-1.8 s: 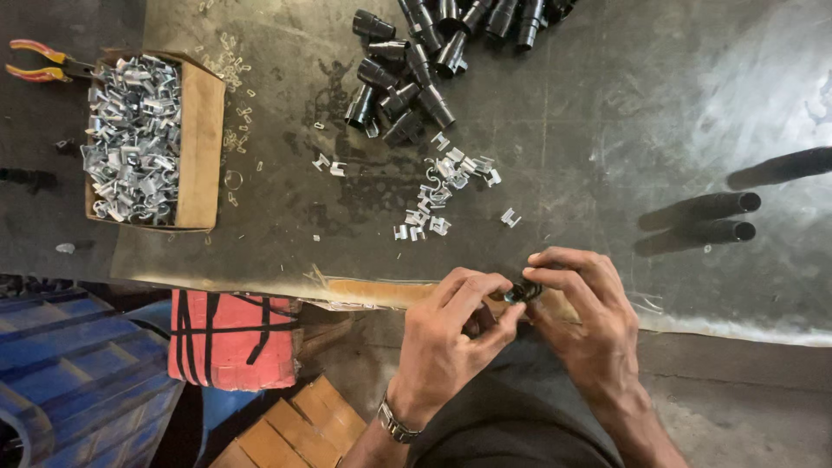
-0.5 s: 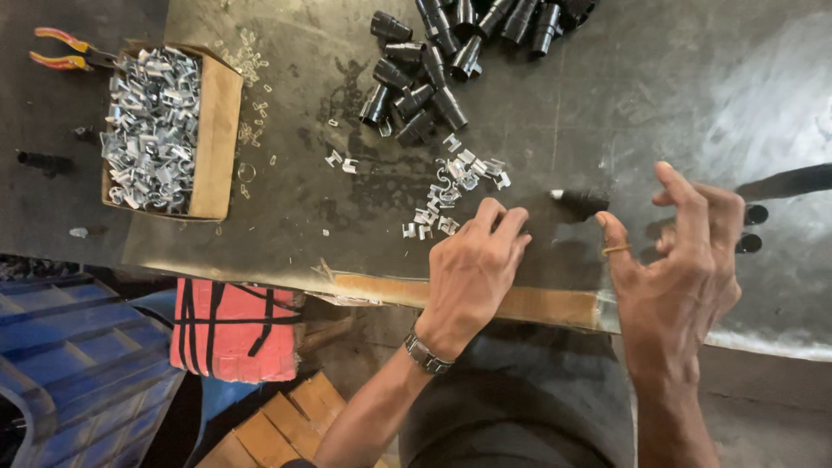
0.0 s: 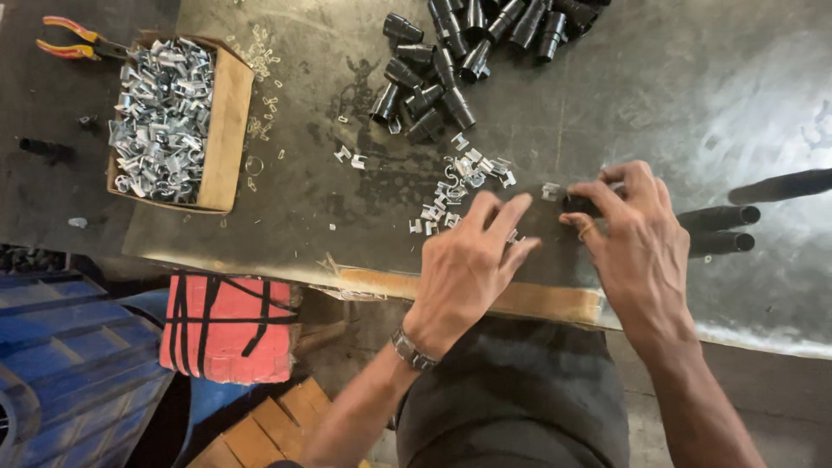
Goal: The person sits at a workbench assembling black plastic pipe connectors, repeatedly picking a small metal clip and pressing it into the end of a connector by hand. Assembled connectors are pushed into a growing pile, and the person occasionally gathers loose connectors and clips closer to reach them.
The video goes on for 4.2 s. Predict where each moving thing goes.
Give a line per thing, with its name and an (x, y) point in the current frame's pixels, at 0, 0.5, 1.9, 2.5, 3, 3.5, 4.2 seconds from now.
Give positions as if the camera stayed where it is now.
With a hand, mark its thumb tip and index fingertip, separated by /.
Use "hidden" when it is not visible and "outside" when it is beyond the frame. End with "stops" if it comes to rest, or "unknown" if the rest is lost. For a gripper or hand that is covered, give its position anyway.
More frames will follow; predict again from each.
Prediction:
black plastic pipe connector: (581, 203) (595, 249) (570, 274) (573, 271) (643, 183) (654, 156) (654, 156)
black plastic pipe connector: (459, 108) (459, 108) (459, 108) (459, 108) (459, 108) (459, 108) (525, 266)
small metal clip: (551, 191) (556, 232) (560, 271) hidden hidden hidden hidden
small metal clip: (515, 237) (515, 237) (515, 237) (515, 237) (515, 237) (498, 251) (475, 271)
left hand: (531, 245)/(522, 204) (552, 231)/(549, 217) (559, 284)/(566, 258) (562, 296)/(579, 229) (513, 255)/(507, 222) (494, 270)/(490, 262) (484, 284)/(471, 262)
right hand: (568, 218)/(577, 189) (590, 261)/(613, 231) (574, 286)/(586, 255) (572, 281)/(585, 251) (635, 199)/(652, 174) (522, 171)/(543, 137) (520, 281)/(527, 249)

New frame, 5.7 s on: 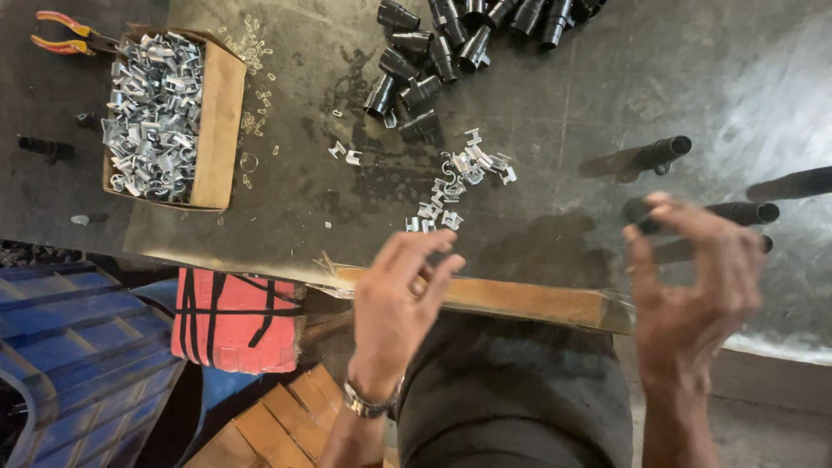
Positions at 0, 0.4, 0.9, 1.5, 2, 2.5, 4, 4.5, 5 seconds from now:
black plastic pipe connector: (640, 213) (652, 196) stops
black plastic pipe connector: (419, 127) (419, 127) (466, 184) (530, 263) (517, 268) (524, 274) (625, 277) (674, 241) (674, 241)
black plastic pipe connector: (421, 92) (421, 92) (421, 92) (421, 92) (421, 92) (421, 92) (421, 92) (421, 92) (439, 136)
small metal clip: (451, 220) (456, 222) (439, 243) (443, 245) (451, 245) (494, 268) hidden hidden hidden
small metal clip: (428, 226) (428, 226) (428, 226) (428, 226) (428, 226) (428, 226) (428, 226) (428, 226) (412, 253)
left hand: (458, 259)/(450, 234) (462, 238)/(455, 208) (438, 250)/(432, 236) (452, 257)/(436, 248) (460, 255)/(456, 233) (500, 283)/(503, 250) (463, 258)/(449, 227) (443, 262)/(431, 253) (422, 271)/(407, 245)
right hand: (636, 228)/(659, 210) (627, 206)/(682, 177) (430, 147)/(412, 122) (517, 275)/(522, 246) (507, 281)/(515, 249) (517, 289)/(529, 255) (599, 267)/(623, 251) (546, 265)/(571, 239) (453, 154)/(458, 122)

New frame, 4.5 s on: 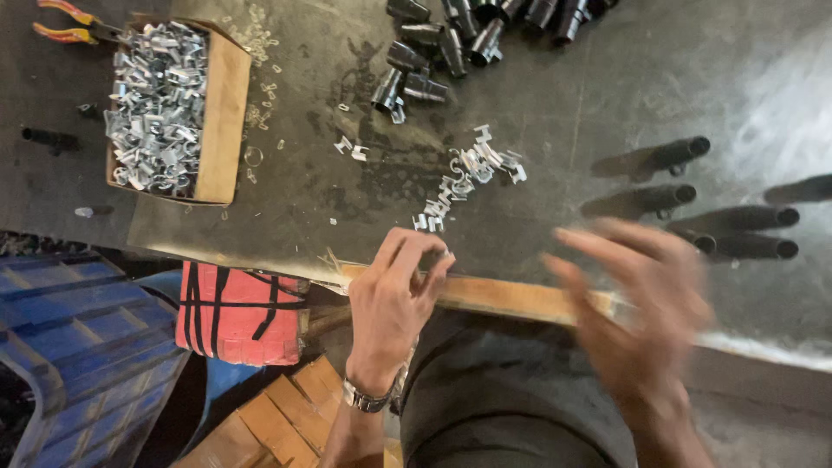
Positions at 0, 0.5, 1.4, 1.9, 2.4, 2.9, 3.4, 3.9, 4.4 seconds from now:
black plastic pipe connector: (426, 90) (449, 132) (515, 292) (548, 272) (542, 273) (595, 237) stops
black plastic pipe connector: (387, 88) (387, 88) (387, 88) (387, 88) (387, 88) (387, 88) (387, 88) (393, 110) (501, 271)
small metal clip: (435, 224) (417, 252) (501, 297) (539, 271) (532, 273) hidden hidden hidden hidden
small metal clip: (420, 222) (420, 222) (420, 222) (420, 222) (420, 222) (418, 225) (416, 229) (402, 232) (421, 253)
left hand: (449, 261)/(437, 252) (428, 271)/(413, 244) (503, 313)/(495, 288) (517, 304)/(510, 262) (532, 290)/(534, 259) (448, 240)/(436, 211) (433, 237)/(418, 225) (412, 242)/(398, 217) (418, 267)/(434, 238)
right hand: (555, 267)/(582, 241) (462, 151)/(467, 118) (515, 310)/(524, 280) (540, 282)/(557, 252) (535, 286)/(550, 257) (583, 260)/(613, 229) (492, 254)/(496, 211) (421, 100)/(395, 84) (491, 288)/(500, 257)

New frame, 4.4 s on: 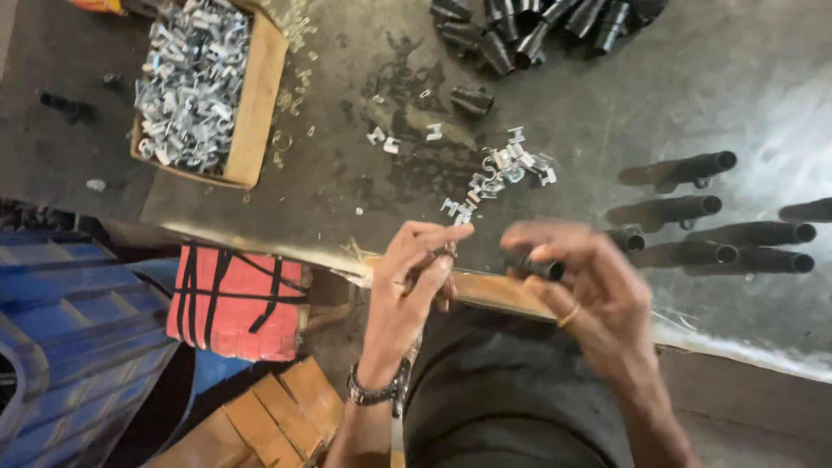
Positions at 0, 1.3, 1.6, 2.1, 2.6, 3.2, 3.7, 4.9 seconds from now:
black plastic pipe connector: (536, 266) (596, 301) (595, 307) (586, 310) (627, 315) (611, 312) (608, 309) (789, 289)
small metal clip: (450, 247) hidden (502, 274) (577, 309) (617, 313) (600, 315) hidden hidden
left hand: (446, 260)/(464, 232) (540, 273)/(543, 251) (528, 279)/(516, 268) (576, 325)/(582, 295) (589, 328)/(575, 258) (609, 331)/(607, 300) (606, 326)/(608, 294) (443, 217)/(424, 184)
right hand: (526, 282)/(536, 252) (579, 312)/(599, 283) (577, 319)/(596, 288) (574, 326)/(591, 293) (612, 320)/(640, 295) (596, 326)/(619, 299) (592, 326)/(612, 298) (748, 311)/(786, 303)

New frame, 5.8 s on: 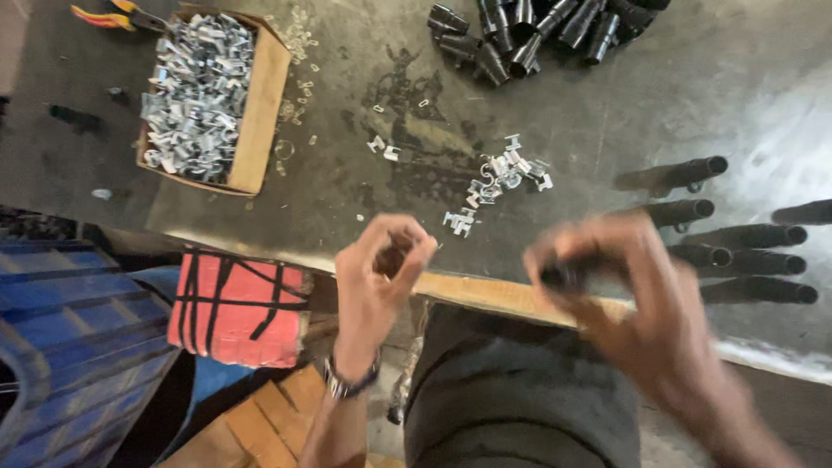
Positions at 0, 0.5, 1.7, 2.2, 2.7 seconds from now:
black plastic pipe connector: (616, 245) (616, 245) (616, 245) (616, 245) (670, 228)
black plastic pipe connector: (563, 276) (555, 323) (625, 295) (630, 282) (660, 255)
small metal clip: (490, 249) (526, 321) hidden hidden hidden
left hand: (431, 237)/(423, 233) (520, 337)/(511, 306) (626, 313)/(629, 288) (611, 318)/(566, 196) (690, 294)/(660, 139)
right hand: (548, 290)/(573, 247) (551, 343)/(564, 309) (654, 333)/(727, 328) (683, 330)/outside (689, 303)/outside

